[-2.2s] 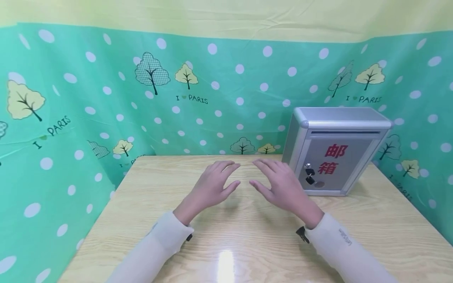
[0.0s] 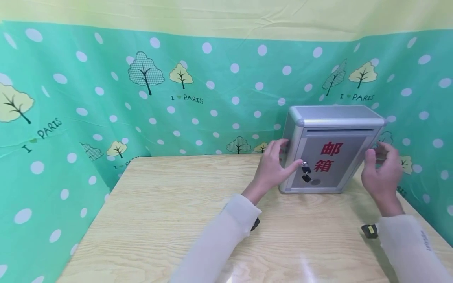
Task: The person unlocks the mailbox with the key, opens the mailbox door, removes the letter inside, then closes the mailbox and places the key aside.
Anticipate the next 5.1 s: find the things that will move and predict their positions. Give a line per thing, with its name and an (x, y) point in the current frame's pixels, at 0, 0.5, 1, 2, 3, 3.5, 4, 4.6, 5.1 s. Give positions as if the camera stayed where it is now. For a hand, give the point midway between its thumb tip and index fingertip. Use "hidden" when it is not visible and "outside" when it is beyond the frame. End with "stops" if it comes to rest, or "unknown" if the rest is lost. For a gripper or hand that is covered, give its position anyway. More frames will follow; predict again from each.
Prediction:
silver metal mailbox with red characters: (329, 149) (329, 150) (329, 150) (330, 150) (317, 138) (295, 133) (271, 131) (253, 135) (248, 138)
left hand: (294, 150) (293, 152) (293, 155) (293, 153) (276, 140) (256, 136) (233, 135) (218, 139) (213, 141)
right hand: (376, 145) (366, 146) (364, 148) (364, 152) (352, 139) (329, 135) (302, 133) (284, 137) (277, 138)

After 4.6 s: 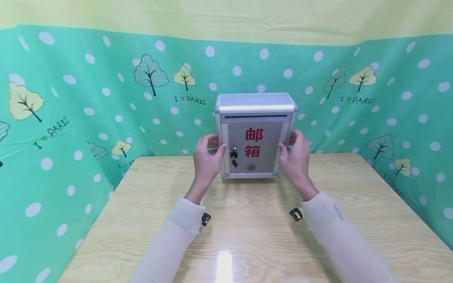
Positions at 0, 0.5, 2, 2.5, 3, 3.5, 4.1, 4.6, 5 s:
silver metal mailbox with red characters: (254, 136) (249, 139) (246, 142) stops
bunch of black-headed keys: (234, 158) (234, 158) (234, 158) (234, 158) (234, 158) (234, 158) (221, 161) stops
left hand: (219, 139) (215, 141) (212, 145) stops
right hand: (284, 138) (278, 139) (275, 142) (272, 144) (241, 157) (222, 161) stops

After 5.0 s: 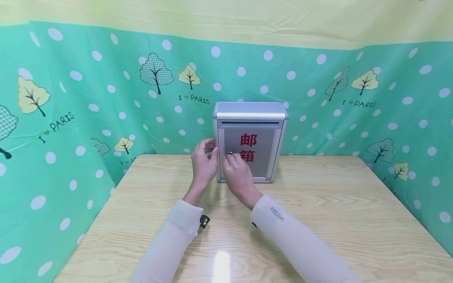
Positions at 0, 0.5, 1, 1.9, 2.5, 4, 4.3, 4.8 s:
bunch of black-headed keys: (230, 157) (229, 157) (229, 160) (229, 161) (229, 162) (232, 166) (234, 169) (239, 177)
right hand: (223, 161) (222, 161) (222, 159) (224, 158) (224, 158) (228, 166) (231, 170) (236, 177)

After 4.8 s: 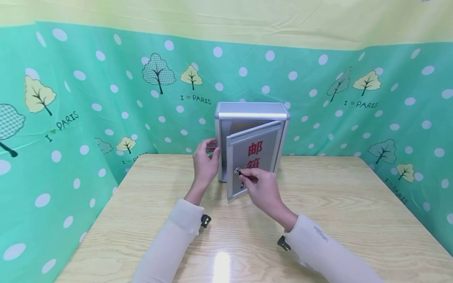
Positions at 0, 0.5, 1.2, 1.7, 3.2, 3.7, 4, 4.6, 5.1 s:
bunch of black-headed keys: (241, 177) (247, 182) (260, 189) (274, 193) (300, 195) stops
brown paper envelope: (239, 130) (239, 130) (239, 130) (239, 130) (239, 130) (239, 130) (239, 130) (248, 149) (252, 148)
left hand: (214, 143) (214, 144) (215, 144) (215, 144) (224, 146) (238, 154) (239, 152) (232, 145) (237, 148)
right hand: (237, 177) (244, 182) (258, 189) (273, 193) (298, 191) stops

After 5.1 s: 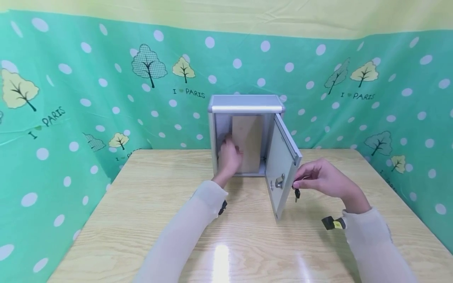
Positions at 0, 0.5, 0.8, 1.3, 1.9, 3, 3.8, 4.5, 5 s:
brown paper envelope: (247, 144) (250, 143) (251, 143) (247, 146) (238, 150) (209, 138) (184, 136) (189, 153) (191, 162)
left hand: (232, 143) (237, 149) (236, 149) (232, 153) (221, 154) (189, 143) (168, 136) (173, 150) (176, 157)

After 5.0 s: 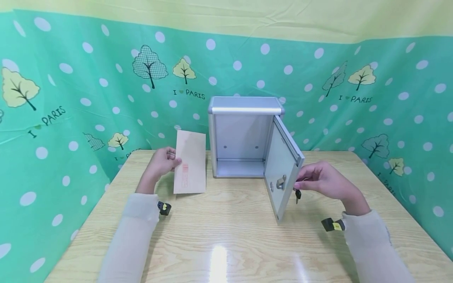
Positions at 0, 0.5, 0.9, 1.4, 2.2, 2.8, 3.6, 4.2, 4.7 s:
bunch of black-headed keys: (297, 192) (297, 192) (297, 192) (297, 192) (294, 193) (293, 193) (286, 192) (272, 190) (259, 187)
brown paper envelope: (190, 162) (186, 173) (187, 176) (187, 179) (193, 189) stops
left hand: (175, 157) (173, 159) (173, 166) (172, 169) (196, 148) (207, 148) stops
right hand: (295, 187) (294, 187) (294, 187) (294, 187) (292, 188) (291, 187) (283, 189) (269, 188) (256, 186)

